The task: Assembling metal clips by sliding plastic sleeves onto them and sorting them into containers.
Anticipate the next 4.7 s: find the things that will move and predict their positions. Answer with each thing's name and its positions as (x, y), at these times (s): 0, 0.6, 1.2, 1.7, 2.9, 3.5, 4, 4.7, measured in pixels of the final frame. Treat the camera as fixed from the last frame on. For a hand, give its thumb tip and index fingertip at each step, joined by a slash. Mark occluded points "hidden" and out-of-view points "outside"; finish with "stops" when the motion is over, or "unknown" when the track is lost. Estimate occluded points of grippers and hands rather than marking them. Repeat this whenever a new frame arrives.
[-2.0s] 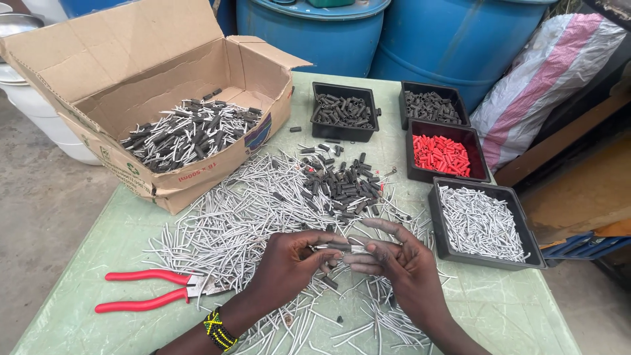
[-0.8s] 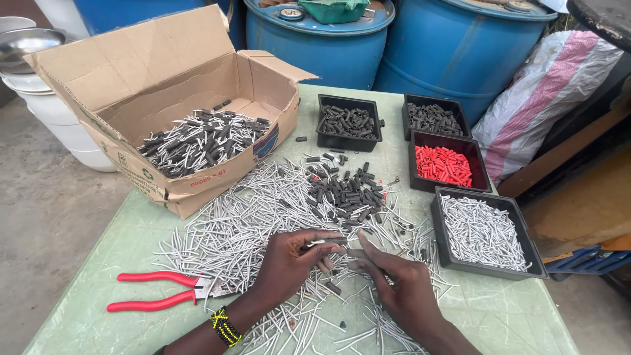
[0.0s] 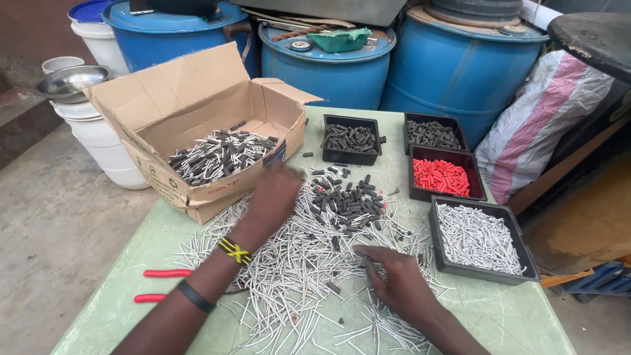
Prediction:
black plastic sleeve: hidden hidden (330, 223) (336, 231) (344, 241) (343, 248) (341, 244) (352, 259)
white metal wire clip: hidden hidden hidden (363, 237) (362, 248) (354, 255) (360, 246) (359, 259)
left hand: (274, 188)/(292, 184) (347, 197)/(352, 199) (331, 230)/(332, 222) (333, 236)/(338, 223) (337, 246)/(346, 236) (341, 249)/(348, 246) (337, 243)/(345, 245) (345, 256)/(354, 260)
right hand: (364, 265)/(355, 247) (350, 277)/(344, 266) (364, 250)/(360, 241) (376, 244)/(371, 239) (363, 254)/(364, 266) (360, 260)/(357, 252) (384, 243)/(378, 244) (364, 262)/(364, 256)

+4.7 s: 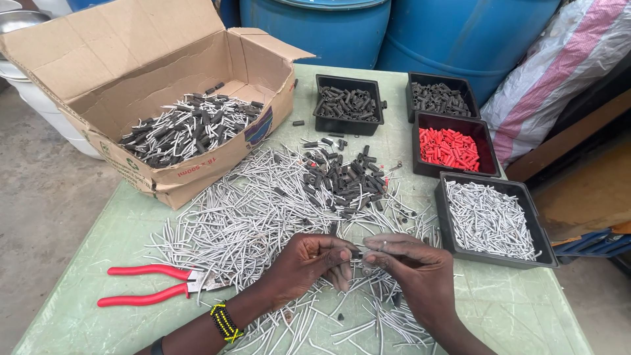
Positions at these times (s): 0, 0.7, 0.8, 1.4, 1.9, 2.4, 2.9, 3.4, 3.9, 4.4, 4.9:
black plastic sleeve: (355, 254) (349, 242) (354, 250) (350, 249) (353, 237) (357, 227) hidden hidden hidden hidden hidden
white metal wire clip: (364, 255) (362, 243) (369, 250) (358, 249) (351, 235) (343, 221) hidden hidden hidden hidden hidden
left hand: (348, 252)/(357, 255) (342, 244)/(352, 238) (347, 250)/(357, 246) (341, 247)/(351, 248) (343, 247)/(338, 244) (314, 213)/(318, 208) (328, 231)/(320, 226) (319, 227)/(313, 222) (309, 177)/(335, 157) (332, 173)/(336, 166) (355, 176)/(344, 170)
right hand: (369, 258)/(369, 252) (369, 253)/(373, 239) (367, 257)/(372, 236) (364, 261)/(365, 249) (353, 270)/(344, 271) (367, 240)/(361, 227) (242, 115)/(248, 93) (366, 272)/(366, 231) (373, 261)/(370, 244) (385, 251)/(381, 239) (377, 250)/(370, 237)

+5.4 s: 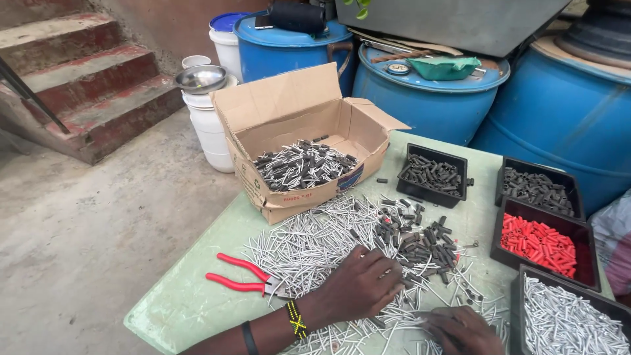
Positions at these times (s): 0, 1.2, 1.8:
black plastic sleeve: hidden (418, 288) (412, 307)
white metal wire clip: hidden (444, 301) (429, 322)
left hand: (402, 288)/(398, 274) (414, 293)/(411, 280) (406, 311)/(430, 310)
right hand: (426, 325)/(423, 316) (452, 313)/(455, 298) (426, 330)/(423, 319)

